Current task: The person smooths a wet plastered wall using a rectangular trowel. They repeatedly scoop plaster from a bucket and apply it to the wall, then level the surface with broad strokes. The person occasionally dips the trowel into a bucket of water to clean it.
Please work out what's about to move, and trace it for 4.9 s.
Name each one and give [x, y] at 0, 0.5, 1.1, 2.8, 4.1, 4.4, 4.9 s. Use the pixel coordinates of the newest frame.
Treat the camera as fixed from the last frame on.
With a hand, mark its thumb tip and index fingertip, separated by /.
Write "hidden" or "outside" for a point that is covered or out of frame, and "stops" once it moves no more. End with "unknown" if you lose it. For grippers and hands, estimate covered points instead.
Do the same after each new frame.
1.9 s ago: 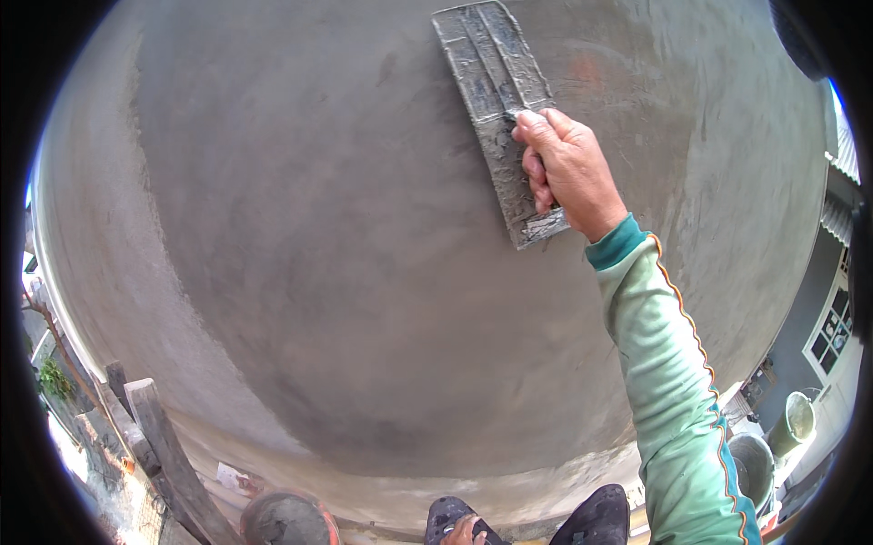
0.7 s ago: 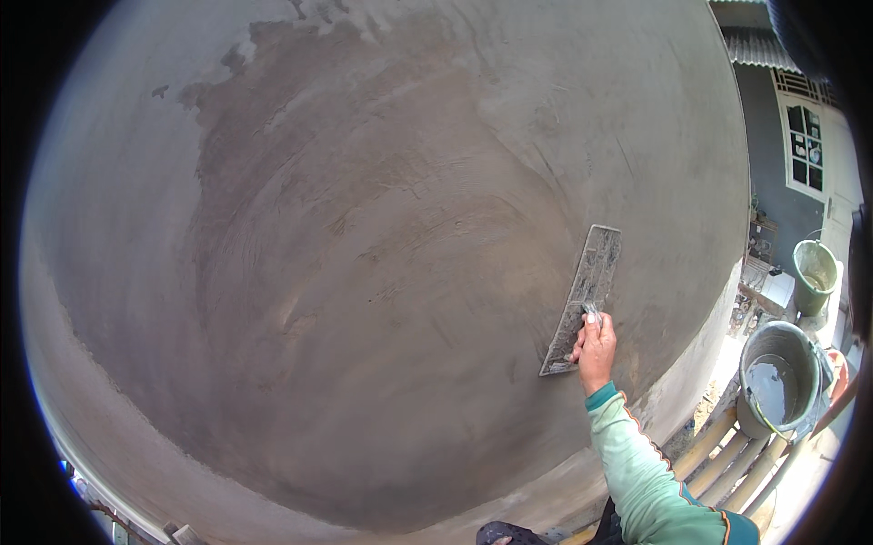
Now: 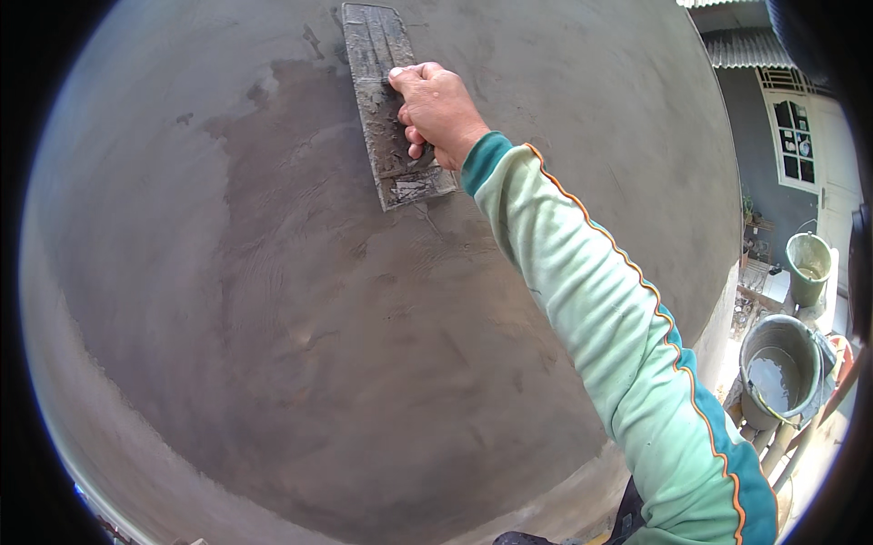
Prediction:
rectangular plastering trowel: [393, 104] [308, 375] [522, 135] [616, 328] [445, 447] [506, 350] [320, 478]
left hand: outside/[516, 538] outside/[518, 542] outside outside outside stops
right hand: [393, 78]/[397, 88] [311, 385]/[288, 362] [532, 128]/[538, 115] [625, 322]/[628, 315] [467, 464]/[453, 440] [515, 364]/[515, 337] [328, 483]/[310, 459]

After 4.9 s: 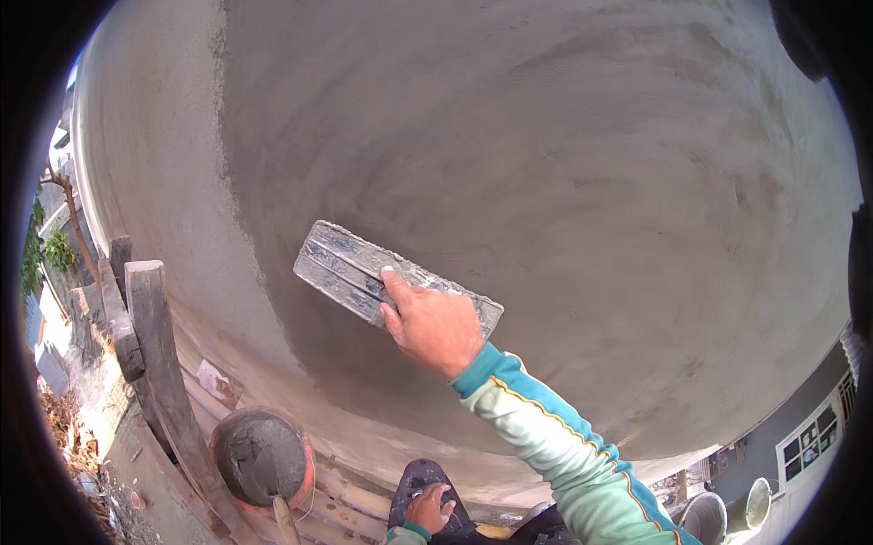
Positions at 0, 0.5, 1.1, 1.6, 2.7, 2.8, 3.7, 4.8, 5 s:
rectangular plastering trowel: [393, 290] [508, 280] [517, 171] [571, 216] [702, 343] [695, 318] [556, 220] [417, 187] [489, 190]
right hand: [397, 302]/[402, 261] [516, 310]/[519, 266] [521, 199]/[542, 161] [574, 250]/[563, 198] [702, 352]/[713, 338] [693, 329]/[700, 312] [540, 259]/[547, 211] [417, 208]/[427, 171] [469, 208]/[463, 164]

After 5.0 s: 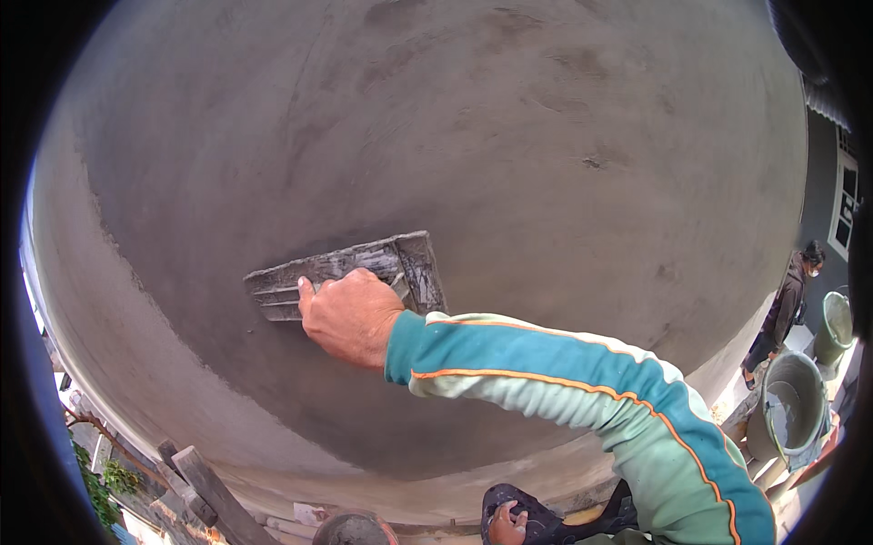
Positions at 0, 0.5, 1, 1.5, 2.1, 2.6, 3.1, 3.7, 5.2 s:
rectangular plastering trowel: [345, 283] [608, 192] [648, 288] [312, 187] [630, 49] [254, 89] [302, 334] [615, 15] [478, 34]
left hand: [525, 511]/[515, 502] [507, 518]/[499, 505] [518, 515]/[510, 502] [519, 513]/[511, 499] [531, 487]/[521, 474] [529, 485]/[520, 472] [524, 485]/[515, 473] [518, 485]/[508, 475] [514, 498]/[507, 488]
right hand: [337, 309]/[317, 279] [615, 215]/[610, 181] [656, 293]/[656, 275] [309, 205]/[314, 166] [640, 35]/[632, 31] [239, 74]/[252, 71] [296, 349]/[279, 334] [621, 16]/outside [480, 54]/[473, 19]

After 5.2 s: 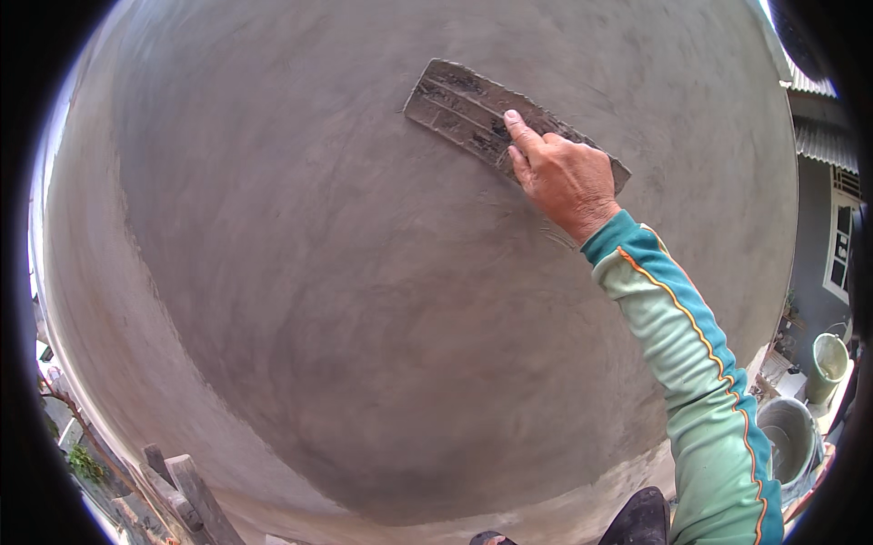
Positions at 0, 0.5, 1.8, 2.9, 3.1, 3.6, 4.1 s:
rectangular plastering trowel: [516, 132] [677, 235] [342, 221] [358, 354] [327, 301] [292, 403] [303, 323]
left hand: [505, 543]/[498, 534] [506, 544]/[496, 534] [507, 541]/[499, 534] [521, 537]/[511, 529] [529, 536]/[518, 528] [521, 535]/[509, 527] [521, 534]/[509, 528]
right hand: [516, 151]/[513, 116] [686, 232]/[683, 223] [357, 231]/[351, 197] [377, 373]/[359, 341] [330, 307]/[321, 274] [285, 402]/[272, 388] [303, 335]/[282, 315]

